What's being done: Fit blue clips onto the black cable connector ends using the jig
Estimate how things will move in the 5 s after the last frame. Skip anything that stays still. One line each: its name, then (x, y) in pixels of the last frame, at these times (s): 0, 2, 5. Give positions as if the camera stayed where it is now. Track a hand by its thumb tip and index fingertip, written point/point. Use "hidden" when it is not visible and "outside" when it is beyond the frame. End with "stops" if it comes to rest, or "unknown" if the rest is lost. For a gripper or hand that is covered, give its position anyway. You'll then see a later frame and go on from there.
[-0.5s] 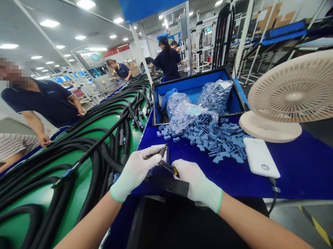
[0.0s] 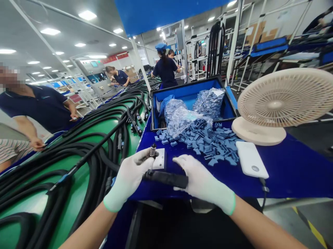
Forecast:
yellow-handled pliers: hidden (187, 171) (184, 161)
black cable with connector: (159, 178) (136, 140) hidden
left hand: (155, 158)/(156, 151) (145, 139)/(144, 138) (170, 158)/(170, 155)
right hand: (179, 185)/(173, 165) (163, 151)/(159, 146) (188, 174)/(185, 172)

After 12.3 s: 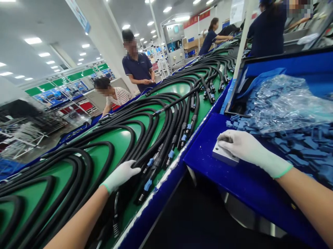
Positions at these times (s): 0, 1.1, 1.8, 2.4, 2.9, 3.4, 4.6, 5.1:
yellow-handled pliers: hidden (289, 174) (264, 171) (254, 172) (250, 169) (281, 168) (302, 188) (302, 188)
black cable with connector: (116, 201) (211, 183) (228, 174) (232, 176) (241, 177) (241, 163) (249, 157) (218, 113)
left hand: (141, 168)/(139, 167) (213, 169)/(217, 166) (235, 153)/(233, 148) (243, 144)/(242, 134) (257, 148)/(260, 139) (249, 135)/(247, 126) (246, 172)/(243, 171) (236, 108)/(230, 108)
right hand: (222, 142)/(220, 143) (280, 188)/(295, 191) (264, 187)/(240, 167) (254, 179)/(253, 179) (247, 171)/(250, 175) (284, 189)/(276, 160) (274, 185)/(271, 164) (254, 144)/(260, 143)

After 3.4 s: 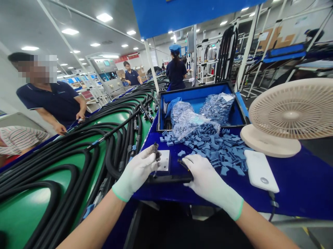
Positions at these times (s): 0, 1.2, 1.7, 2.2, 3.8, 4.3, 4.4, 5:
yellow-handled pliers: (185, 167) (197, 174) (197, 174) (197, 174) (197, 174) (197, 174) (197, 174) (190, 165)
black cable with connector: (159, 178) (161, 170) (134, 144) (144, 140) hidden hidden hidden hidden
black cable with connector: hidden hidden hidden hidden hidden (101, 225) (119, 216) (157, 199)
left hand: (156, 154)/(159, 146) (163, 183)/(163, 183) (144, 137)/(143, 137) (153, 139)/(151, 139) unknown
right hand: (189, 181)/(182, 163) (175, 185)/(174, 169) (177, 153)/(181, 150) (170, 152)/(165, 148) (153, 163)/(152, 161) outside/(111, 222) outside/(128, 227) (195, 176)/(195, 172)

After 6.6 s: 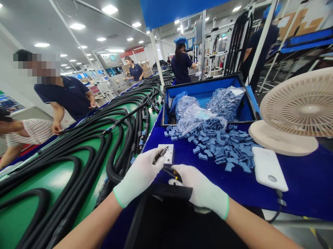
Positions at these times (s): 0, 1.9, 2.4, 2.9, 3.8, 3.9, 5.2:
yellow-handled pliers: (175, 175) (204, 169) stops
black cable with connector: (159, 190) (167, 173) (140, 134) (148, 133) outside hidden hidden
black cable with connector: hidden hidden hidden hidden hidden outside (164, 199)
small blue clip: hidden hidden (190, 139) (169, 147) outside hidden hidden
left hand: (164, 157)/(167, 148) (162, 177)/(164, 177) (152, 130)/(150, 128) (159, 134)/(156, 132) (70, 204)/(77, 207) (71, 211)/(71, 211) (150, 202)/(160, 199)
right hand: (174, 182)/(170, 175) (182, 187)/(177, 171) (196, 149)/(193, 149) (170, 150)/(166, 146) (159, 155)/(157, 155) (158, 155)/(157, 155) (179, 210)/(178, 208)

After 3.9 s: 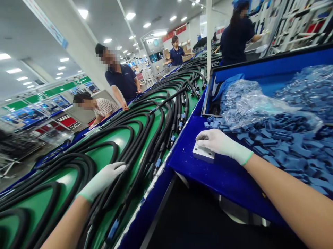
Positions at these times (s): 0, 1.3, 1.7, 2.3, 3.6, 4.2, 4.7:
yellow-handled pliers: (280, 179) (280, 179) (258, 163) (250, 164) hidden outside outside
black cable with connector: (96, 207) (210, 192) (210, 183) (207, 170) (216, 156) (208, 164) (215, 166)
left hand: (127, 167)/(127, 167) (192, 187)/(205, 190) (210, 165)/(209, 158) (206, 153)/(206, 147) (223, 137)/(221, 137) (211, 151)/(209, 141) (211, 168)/(222, 168)
right hand: (200, 143)/(198, 143) (231, 213)/(229, 209) (260, 176)/(259, 175) (236, 182)/(213, 156) unknown

